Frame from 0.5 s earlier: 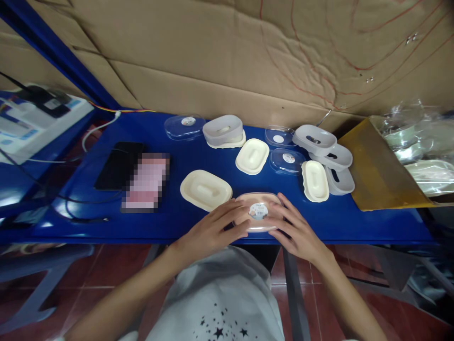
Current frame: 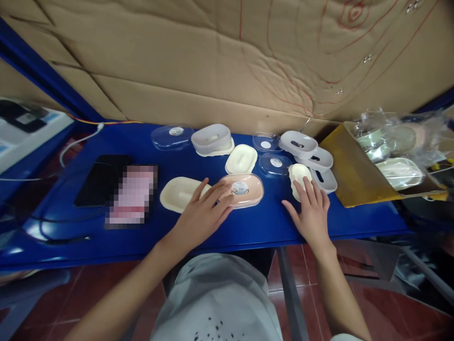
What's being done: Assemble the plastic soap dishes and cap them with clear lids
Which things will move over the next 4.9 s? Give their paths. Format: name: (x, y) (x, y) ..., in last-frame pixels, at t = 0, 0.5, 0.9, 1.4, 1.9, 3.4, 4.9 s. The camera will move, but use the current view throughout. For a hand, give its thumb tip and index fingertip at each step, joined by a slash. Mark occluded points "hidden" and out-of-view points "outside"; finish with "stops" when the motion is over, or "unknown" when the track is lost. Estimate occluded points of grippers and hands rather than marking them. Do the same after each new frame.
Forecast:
peach soap dish tray: (241, 191) (232, 180) stops
clear lid with sticker: (240, 189) (230, 177) stops
cream soap dish base: (301, 180) (283, 204) (279, 205) (247, 231) hidden hidden hidden
grey slotted soap tray: (324, 180) (324, 180) (320, 182) (262, 219) (249, 221) (246, 223) (250, 222)
clear lid with sticker: (275, 165) (275, 165) (275, 165) (275, 165) (275, 165) (284, 192) (251, 219)
left hand: (228, 205)/(235, 199) (217, 195)/(227, 182) (263, 240)/(270, 222) (232, 241)/(240, 231) (231, 240)/(237, 232) (234, 246)/(241, 233) (238, 240)/(243, 225)
right hand: (285, 201)/(294, 182) (297, 230)/(285, 224) (314, 194)/(319, 189) (283, 242)/(276, 235) (272, 246)/(262, 240) (287, 210)/(291, 194) (263, 241)/(261, 216)

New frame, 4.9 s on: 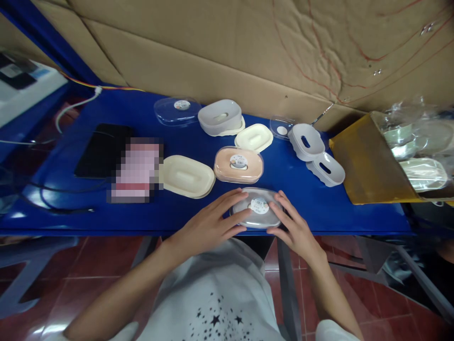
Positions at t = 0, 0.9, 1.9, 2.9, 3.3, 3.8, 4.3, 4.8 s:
grey slotted soap tray: (257, 209) (286, 166) stops
clear lid with sticker: (258, 207) (287, 162) stops
cream soap dish base: (187, 176) (215, 203) (228, 211) hidden hidden hidden hidden hidden
grey slotted soap tray: (326, 169) (326, 169) (256, 209) (248, 209) (249, 206) stops
clear lid with sticker: (282, 128) (282, 128) (282, 128) (282, 128) (285, 128) (284, 192) (259, 215) (251, 202)
grey slotted soap tray: (306, 142) (306, 142) (306, 142) (312, 148) (326, 176) stops
left hand: (244, 227)/(251, 213) (236, 239)/(244, 224) (229, 227)/(239, 214) (231, 225)/(237, 219) (232, 223)/(238, 215) (234, 227)/(247, 219) (243, 241)/(252, 220) (237, 224)/(243, 207)
right hand: (269, 229)/(270, 206) (305, 181)/(317, 160) (271, 228)/(262, 221) (313, 159)/(311, 162) (295, 142)/(293, 138) (314, 185)/(298, 177) (277, 188)/(262, 192) (263, 226)/(263, 198)

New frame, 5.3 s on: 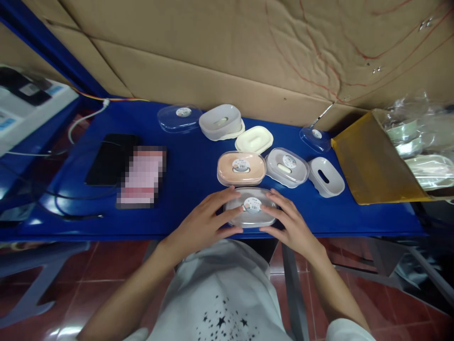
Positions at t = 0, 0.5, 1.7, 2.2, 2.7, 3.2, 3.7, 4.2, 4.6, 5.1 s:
grey slotted soap tray: (251, 208) (248, 210) (221, 182) (219, 179) stops
clear lid with sticker: (252, 206) (249, 208) (221, 178) (219, 174) stops
cream soap dish base: (254, 141) (254, 141) (254, 141) (297, 124) (258, 212) (250, 211) hidden hidden hidden hidden
grey slotted soap tray: (326, 177) (326, 177) (326, 177) (326, 177) (326, 177) (287, 211) (256, 212) (259, 214) (257, 223) (251, 224)
clear lid with sticker: (316, 138) (316, 138) (316, 138) (316, 138) (316, 138) (316, 138) (316, 138) (316, 138) (320, 151) (328, 189)
left hand: (241, 229)/(243, 212) (238, 235)/(242, 210) (214, 200)/(219, 186) (209, 198)/(215, 181) (239, 227)/(247, 228) (239, 231)/(243, 209) (238, 228)/(244, 217) (240, 229)/(246, 219) (237, 229)/(242, 221) (237, 229)/(240, 219)
right hand: (262, 229)/(260, 207) (260, 228)/(256, 210) (298, 150)/(287, 146) (301, 146)/(298, 142) (299, 206)/(297, 191) (298, 234)/(293, 223) (271, 232)/(264, 222) (326, 181)/(326, 164) (312, 161)/(324, 152) (328, 202)/(338, 192)

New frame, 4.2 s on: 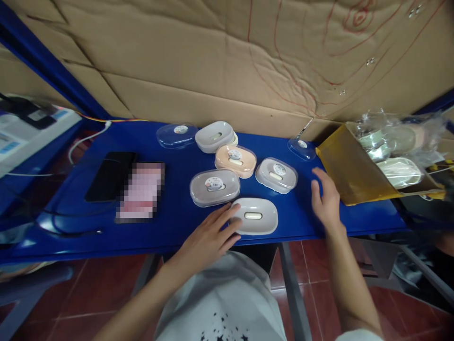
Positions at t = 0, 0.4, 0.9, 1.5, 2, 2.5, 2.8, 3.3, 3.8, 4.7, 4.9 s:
peach soap dish tray: (236, 161) (236, 161) (236, 161) (236, 161) (236, 161) (236, 161) (240, 158) (252, 157) (266, 154) stops
clear lid with sticker: (236, 158) (236, 158) (236, 158) (236, 158) (236, 158) (236, 158) (240, 155) (252, 154) (267, 151) stops
grey slotted soap tray: (215, 188) (215, 188) (215, 188) (215, 188) (215, 188) (240, 189) (253, 189) (269, 182) (283, 181) stops
clear lid with sticker: (215, 185) (215, 185) (215, 185) (215, 185) (215, 185) (238, 185) (253, 185) (269, 178) (285, 177) stops
grey slotted soap tray: (253, 216) (253, 219) (250, 219) (250, 219) (250, 216) (282, 188) (322, 189) stops
clear lid with sticker: (302, 148) (306, 158) (315, 191) (251, 215) (250, 214) (282, 184) (323, 186) stops
cream soap dish base: (233, 142) (233, 142) (233, 142) (233, 142) (233, 142) (233, 142) (233, 142) (226, 149) (224, 180) (239, 210) (239, 211)
grey slotted soap tray: (215, 136) (215, 136) (215, 136) (215, 136) (215, 136) (215, 136) (215, 136) (215, 143) (200, 172) (213, 175) (213, 175)
left hand: (238, 235)/(243, 225) (235, 236)/(239, 228) (235, 235)/(238, 226) (234, 237)/(238, 220) (233, 235)/(235, 222) (228, 204)/(233, 194) (221, 167)/(231, 153) (216, 160)/(216, 150) (198, 191)/(195, 184) (227, 222)/(231, 206) (212, 206)/(214, 191)
right hand: (313, 185)/(311, 170) (300, 168)/(310, 159) (317, 205)/(326, 194) (262, 237)/(261, 218) (261, 237)/(258, 218) (289, 203)/(292, 183) (251, 207)/(245, 186) (245, 183)/(245, 170) (242, 190)/(229, 178) (258, 225)/(249, 213) (245, 194)/(233, 186)

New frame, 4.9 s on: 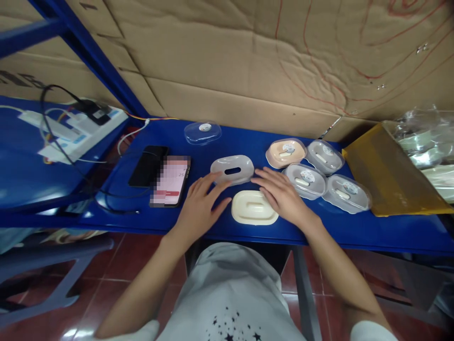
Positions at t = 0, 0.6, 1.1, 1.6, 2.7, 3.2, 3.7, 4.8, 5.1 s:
grey slotted soap tray: (304, 181) (304, 181) (304, 181) (304, 181) (304, 181) (304, 181) (280, 196) (267, 196) (271, 185)
clear lid with sticker: (306, 177) (306, 177) (306, 177) (306, 177) (306, 177) (306, 177) (282, 192) (307, 162) (307, 162)
grey slotted soap tray: (232, 170) (257, 200) (256, 205) (252, 196) (256, 196) (249, 187) (233, 162) stops
clear lid with sticker: (203, 133) (203, 133) (203, 133) (205, 132) (257, 193) (250, 183) (235, 158) stops
left hand: (229, 200)/(233, 186) (240, 216)/(245, 213) (238, 217)/(242, 211) (213, 139)/(205, 125) (247, 210)/(255, 192) (240, 198)/(246, 181) (260, 204)/(268, 183) (256, 227)/(260, 218) (241, 232)/(243, 228)
right hand: (262, 191)/(250, 183) (279, 220)/(270, 210) (272, 223)/(265, 213) (272, 219)/(264, 201) (271, 216)/(273, 195) (273, 216)/(273, 195) (287, 212)/(284, 200) (270, 215)/(266, 200) (275, 202)/(269, 187)

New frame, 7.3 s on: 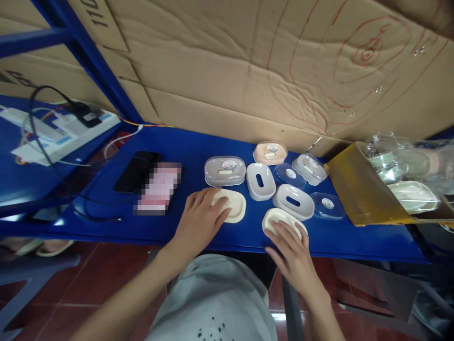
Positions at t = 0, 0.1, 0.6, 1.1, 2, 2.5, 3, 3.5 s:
peach soap dish tray: (270, 152) (270, 152) (270, 152) (270, 152) (270, 152) (270, 152) (260, 151) (252, 155)
clear lid with sticker: (271, 150) (271, 150) (271, 150) (271, 150) (271, 150) (271, 150) (266, 152) (283, 154)
cream soap dish base: (227, 206) (225, 205) (248, 211) (250, 212) (253, 217) stops
cream soap dish base: (284, 225) (284, 225) (295, 221) stops
grey slotted soap tray: (225, 171) (225, 171) (227, 171) (222, 192) (215, 168) stops
clear lid with sticker: (226, 168) (226, 168) (228, 166) (217, 166) (208, 147) stops
left hand: (231, 209)/(233, 202) (229, 214)/(230, 206) (219, 187)/(226, 167) (211, 179)/(213, 169) (211, 180)/(220, 172) (212, 213)/(221, 206) (235, 226)/(243, 218) (249, 238)/(251, 226)
right hand: (272, 245)/(267, 229) (275, 243)/(267, 230) (253, 241)/(243, 227) (248, 229)/(241, 216) (208, 222)/(207, 213) (278, 161)/(269, 144) (271, 161)/(269, 149) (265, 167)/(262, 163)

